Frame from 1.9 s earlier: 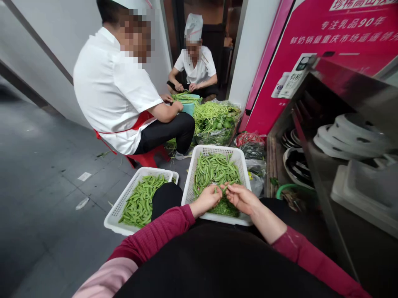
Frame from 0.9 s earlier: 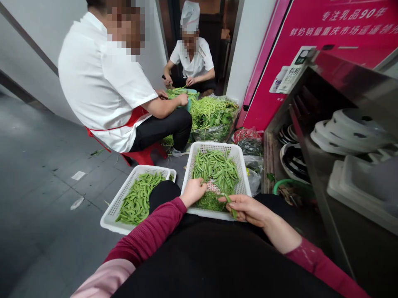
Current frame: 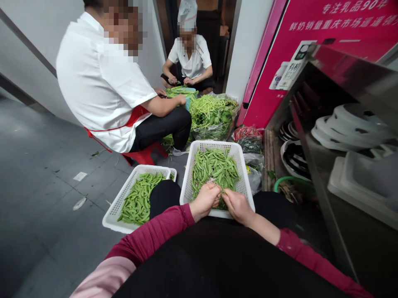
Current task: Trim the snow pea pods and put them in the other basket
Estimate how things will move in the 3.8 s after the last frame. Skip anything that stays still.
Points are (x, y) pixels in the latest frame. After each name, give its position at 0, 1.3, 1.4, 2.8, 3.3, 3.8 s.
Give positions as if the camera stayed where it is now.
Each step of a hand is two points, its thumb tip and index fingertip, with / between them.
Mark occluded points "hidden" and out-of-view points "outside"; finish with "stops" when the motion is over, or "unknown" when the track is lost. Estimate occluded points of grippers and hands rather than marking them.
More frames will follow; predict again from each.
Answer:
bunch of green snow pea pods: (222, 196) (227, 193) (228, 193) (227, 201) (222, 170) (226, 183)
left hand: (221, 191)/(216, 195) (222, 197)/(219, 202) (220, 199)/(219, 204) (219, 205)/(215, 209) (208, 205)/(210, 195) (220, 192)/(218, 195)
right hand: (222, 197)/(224, 203) (228, 186)/(225, 188) (227, 185)/(223, 187) (221, 208)/(225, 211) (223, 168)/(222, 168) (223, 178)/(222, 182)

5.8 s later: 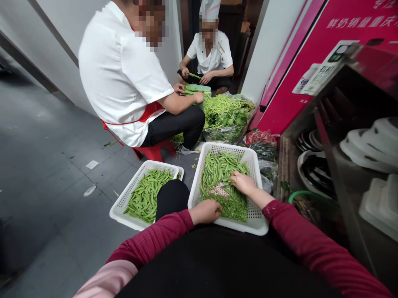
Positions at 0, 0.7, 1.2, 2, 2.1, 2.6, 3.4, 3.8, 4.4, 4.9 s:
bunch of green snow pea pods: (233, 180) (238, 198) (246, 208) (228, 182) (226, 186) (233, 195) (246, 196) (247, 195) (235, 203) (245, 208)
left hand: (219, 212)/(222, 213) (232, 207)/(229, 209) (229, 206)/(234, 195) (217, 211)/(221, 203) (220, 210)/(222, 205) (226, 196)/(226, 202) (231, 206)/(226, 212) (224, 193)/(222, 201) (215, 205)/(215, 206) (233, 209)/(231, 214)
right hand: (231, 183)/(230, 183) (230, 191)/(233, 191) (238, 211)/(240, 213) (228, 184)/(227, 182) (226, 187)/(225, 187) (230, 197)/(230, 195) (239, 198)/(240, 190) (243, 184)/(245, 188) (238, 208)/(234, 206) (237, 201)/(242, 203)

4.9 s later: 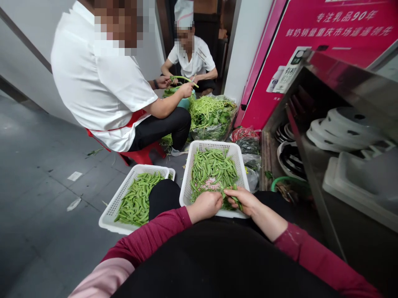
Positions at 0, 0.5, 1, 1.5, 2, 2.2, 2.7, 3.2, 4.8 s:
bunch of green snow pea pods: (231, 197) (235, 203) (230, 203) (229, 174) (219, 182) (223, 192) (227, 199) (233, 189) (222, 195)
left hand: (222, 200)/(220, 205) (208, 189)/(207, 192) (216, 205)/(215, 208) (209, 195)/(212, 199) (207, 192)/(209, 194) (215, 190)/(214, 195) (216, 196)/(217, 201) (221, 197)/(222, 202) (216, 199)/(215, 202)
right hand: (224, 192)/(229, 193) (225, 200)/(230, 200) (225, 207)/(226, 207) (223, 171)/(222, 173) (219, 185)/(216, 183) (224, 195)/(216, 192) (222, 200)/(217, 199) (232, 189)/(228, 186) (222, 194)/(220, 191)

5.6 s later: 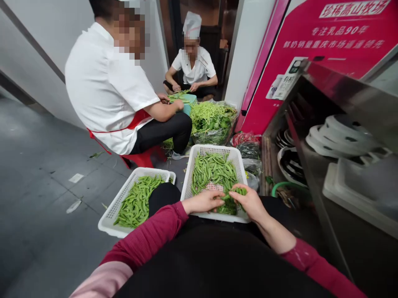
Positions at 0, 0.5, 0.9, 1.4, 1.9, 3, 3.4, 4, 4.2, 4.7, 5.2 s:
bunch of green snow pea pods: (236, 194) (227, 196) (228, 169) (230, 188) (229, 198) (225, 208) (238, 169) (222, 192) (226, 199) (241, 199) (237, 200)
left hand: (220, 204)/(223, 202) (218, 199)/(216, 208) (208, 207)/(214, 202) (220, 195)/(218, 197) (216, 198)/(216, 202) (216, 211)/(211, 213) (210, 206)/(216, 205) (214, 193)/(215, 197) (217, 199)/(219, 204) (209, 199)/(208, 204) (218, 208)/(214, 213)
right hand: (230, 192)/(231, 191) (219, 200)/(220, 201) (226, 172)/(227, 171) (222, 180)/(224, 184) (222, 186)/(222, 189) (222, 216)/(221, 214) (229, 169)/(229, 167) (223, 189)/(218, 188) (226, 199)/(220, 199) (234, 199)/(232, 195) (232, 200)/(225, 193)

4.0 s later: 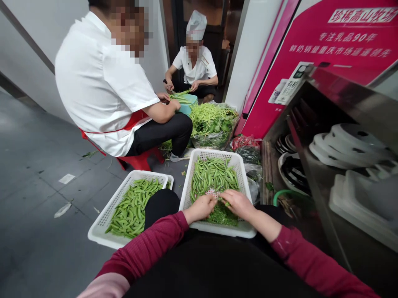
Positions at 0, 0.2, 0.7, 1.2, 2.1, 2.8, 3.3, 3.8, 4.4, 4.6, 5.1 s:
bunch of green snow pea pods: (224, 201) (229, 211) (247, 213) (242, 213) (219, 190) (233, 210) (244, 229) (238, 231) (246, 176) (232, 173) (231, 196)
left hand: (216, 203)/(217, 207) (220, 211)/(222, 217) (210, 210)/(209, 215) (221, 221)/(217, 226) (210, 215)/(210, 214) (223, 211)/(221, 214) (209, 200)/(209, 201) (218, 233)/(215, 235) (212, 210)/(211, 214) (210, 217)/(215, 208) (222, 194)/(223, 200)
right hand: (225, 199)/(220, 197) (229, 210)/(222, 209) (238, 212)/(236, 207) (236, 213)/(229, 205) (219, 190)/(218, 192) (227, 198)/(229, 203) (234, 218)/(233, 221) (232, 232)/(228, 231) (241, 171)/(239, 170) (232, 172)/(231, 172) (229, 195)/(228, 192)

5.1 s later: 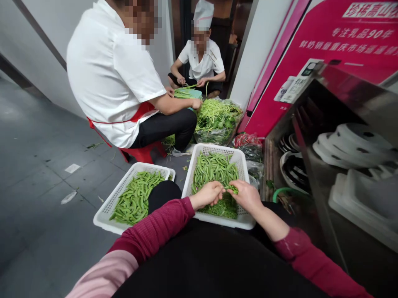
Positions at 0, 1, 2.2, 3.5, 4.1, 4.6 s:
bunch of green snow pea pods: (232, 190) (240, 199) hidden (235, 205) (232, 202) (229, 208)
left hand: (223, 187)/(224, 193) (226, 203)/(225, 209) (207, 207)/(212, 200) (224, 215)/(225, 220) (205, 188)/(205, 193) (220, 207)/(217, 209)
right hand: (230, 189)/(229, 185) (234, 195)/(236, 190) unknown

